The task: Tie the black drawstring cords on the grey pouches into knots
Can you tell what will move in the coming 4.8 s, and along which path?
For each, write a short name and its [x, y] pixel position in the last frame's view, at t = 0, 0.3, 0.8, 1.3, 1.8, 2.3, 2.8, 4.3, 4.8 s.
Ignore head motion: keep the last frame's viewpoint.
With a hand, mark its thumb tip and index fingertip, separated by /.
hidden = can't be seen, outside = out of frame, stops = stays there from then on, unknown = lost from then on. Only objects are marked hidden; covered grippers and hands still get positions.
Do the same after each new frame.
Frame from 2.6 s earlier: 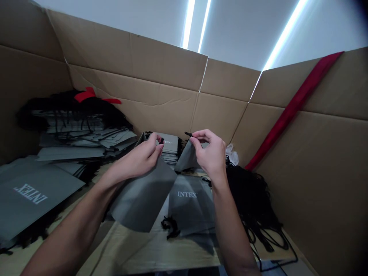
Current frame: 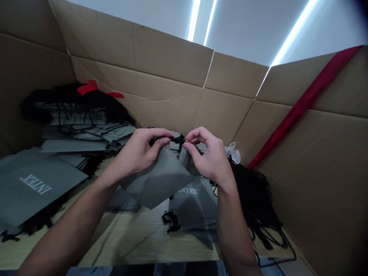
grey INTEX drawstring pouch: [155, 178] [155, 178] [157, 181] [157, 179] [175, 185] [183, 182] [183, 188] [182, 193] [174, 202]
grey INTEX drawstring pouch: [189, 161] [189, 161] [189, 163] [192, 163] [209, 176] hidden hidden hidden hidden
left hand: [171, 139]/[177, 140] [171, 140]/[177, 141] [172, 140]/[178, 142] [171, 139]/[177, 141] [178, 143]/[180, 142] [180, 146]/[188, 148] [178, 152]/[182, 154] [176, 163]/[177, 164] [177, 168]/[175, 168]
right hand: [185, 144]/[186, 142] [186, 144]/[186, 142] [186, 142]/[186, 141] [191, 140]/[190, 137] [189, 144]/[191, 144] [188, 147]/[184, 145] [189, 153]/[185, 150] [187, 161]/[182, 159] [186, 166]/[184, 164]

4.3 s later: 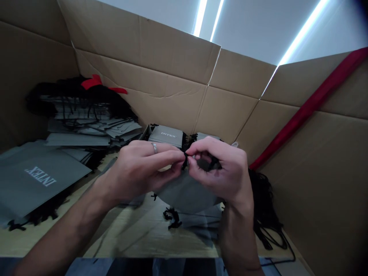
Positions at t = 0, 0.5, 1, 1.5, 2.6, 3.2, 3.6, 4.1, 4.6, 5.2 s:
grey INTEX drawstring pouch: [187, 192] [180, 199] [183, 200] [188, 191] [182, 196] [181, 205] [173, 225] [179, 213] [164, 228] [146, 223]
grey INTEX drawstring pouch: hidden hidden hidden hidden hidden hidden hidden hidden [205, 189] [199, 184]
left hand: [181, 161]/[182, 162] [182, 166]/[181, 166] [180, 162]/[182, 162] [182, 164]/[185, 162] [193, 162]/[187, 175] [193, 174]/[187, 187] [188, 170]/[183, 184] [190, 171]/[188, 184] [182, 154]/[177, 172] [179, 139]/[164, 157]
right hand: [192, 159]/[187, 158] [191, 164]/[190, 162] [190, 162]/[188, 158] [190, 159]/[187, 159] [193, 160]/[198, 144] [184, 180]/[194, 166] [189, 182]/[193, 162] [191, 178]/[196, 165] [210, 144]/[199, 142] [218, 132]/[206, 147]

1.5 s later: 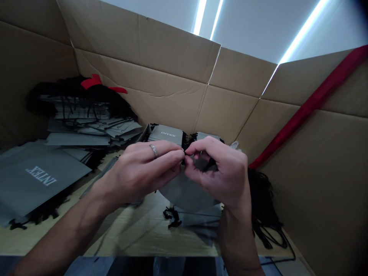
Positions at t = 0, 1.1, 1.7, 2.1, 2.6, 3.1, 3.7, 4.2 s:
grey INTEX drawstring pouch: [187, 190] [181, 195] [180, 204] [172, 224] [178, 211] [163, 226] [145, 222] [182, 139]
grey INTEX drawstring pouch: hidden hidden hidden hidden hidden [203, 188] [198, 182] [204, 159]
left hand: [181, 163]/[184, 161] [192, 161]/[186, 174] [192, 172]/[186, 186] [187, 169]/[182, 182] [189, 170]/[187, 183] [181, 153]/[176, 171] [178, 137]/[164, 156] [158, 111]/[161, 124]
right hand: [190, 158]/[186, 158] [192, 159]/[197, 142] [183, 179]/[193, 164] [188, 181]/[192, 161] [190, 177]/[195, 164] [209, 142]/[198, 141] [217, 130]/[205, 146] [192, 148]/[198, 155]

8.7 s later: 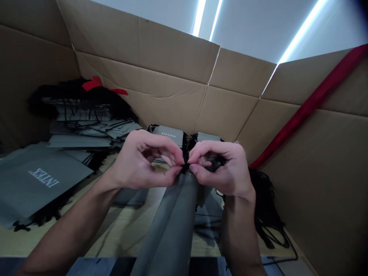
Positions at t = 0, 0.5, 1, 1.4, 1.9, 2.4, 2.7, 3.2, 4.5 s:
grey INTEX drawstring pouch: [170, 226] [166, 191] [168, 204] [176, 198] [160, 187] [165, 197] [175, 181] [169, 192] [169, 180]
grey INTEX drawstring pouch: hidden hidden hidden hidden hidden [202, 177] [210, 181] [208, 190] [203, 187]
left hand: [180, 168]/[182, 167] [178, 166]/[180, 171] [180, 166]/[180, 164] [184, 162]/[186, 161] [186, 160]/[189, 154] [192, 160]/[193, 148] [193, 157]/[195, 159] [195, 163]/[191, 173] [192, 166]/[190, 171]
right hand: [191, 167]/[189, 166] [191, 162]/[187, 164] [192, 164]/[188, 166] [192, 159]/[193, 156] [196, 156]/[193, 156] [197, 154]/[198, 154] [194, 158]/[201, 147] [187, 171]/[192, 161] [183, 174]/[191, 161]

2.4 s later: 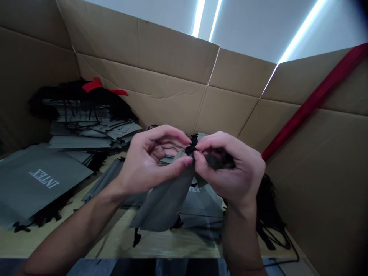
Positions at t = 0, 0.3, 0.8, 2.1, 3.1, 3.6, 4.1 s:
grey INTEX drawstring pouch: [164, 198] [174, 182] [167, 193] [168, 181] [168, 187] [164, 188] [165, 192]
grey INTEX drawstring pouch: [201, 178] [209, 182] [207, 191] [202, 188] [195, 200] [201, 191] [205, 192]
left hand: [191, 160]/[192, 148] [191, 158]/[194, 160] [194, 163]/[190, 173] [191, 166]/[189, 171] [189, 162]/[186, 173] [192, 157]/[193, 161] [188, 149]/[186, 167]
right hand: [196, 155]/[197, 155] [193, 159]/[200, 148] [186, 171]/[191, 161] [182, 175]/[190, 162] [186, 163]/[189, 148] [192, 149]/[195, 148] [191, 150]/[194, 148]

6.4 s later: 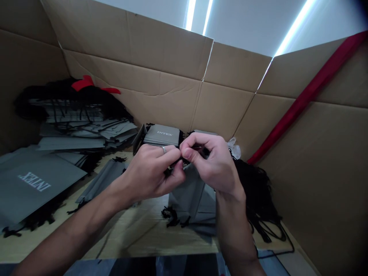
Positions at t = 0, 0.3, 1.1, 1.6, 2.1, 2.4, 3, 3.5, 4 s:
grey INTEX drawstring pouch: [164, 176] [165, 176] [158, 190] [158, 194] [160, 190] [160, 194] [165, 178] [157, 184] [157, 194]
grey INTEX drawstring pouch: [189, 193] [188, 196] [197, 196] [197, 190] [196, 186] [194, 200] [193, 203] [197, 189] [190, 195]
left hand: [178, 161]/[176, 171] [178, 163]/[178, 172] [184, 154]/[176, 170] [186, 157]/[185, 169] [185, 155]/[183, 165] [187, 164]/[182, 178] [179, 148]/[171, 163] [178, 137]/[170, 151] [195, 160]/[193, 155]
right hand: [180, 152]/[183, 158] [173, 152]/[185, 159] [180, 155]/[183, 140] [176, 154]/[184, 154] [176, 151]/[178, 152] [181, 164]/[184, 158] [182, 156]/[181, 138] [224, 117]/[194, 131] [213, 126]/[184, 111]

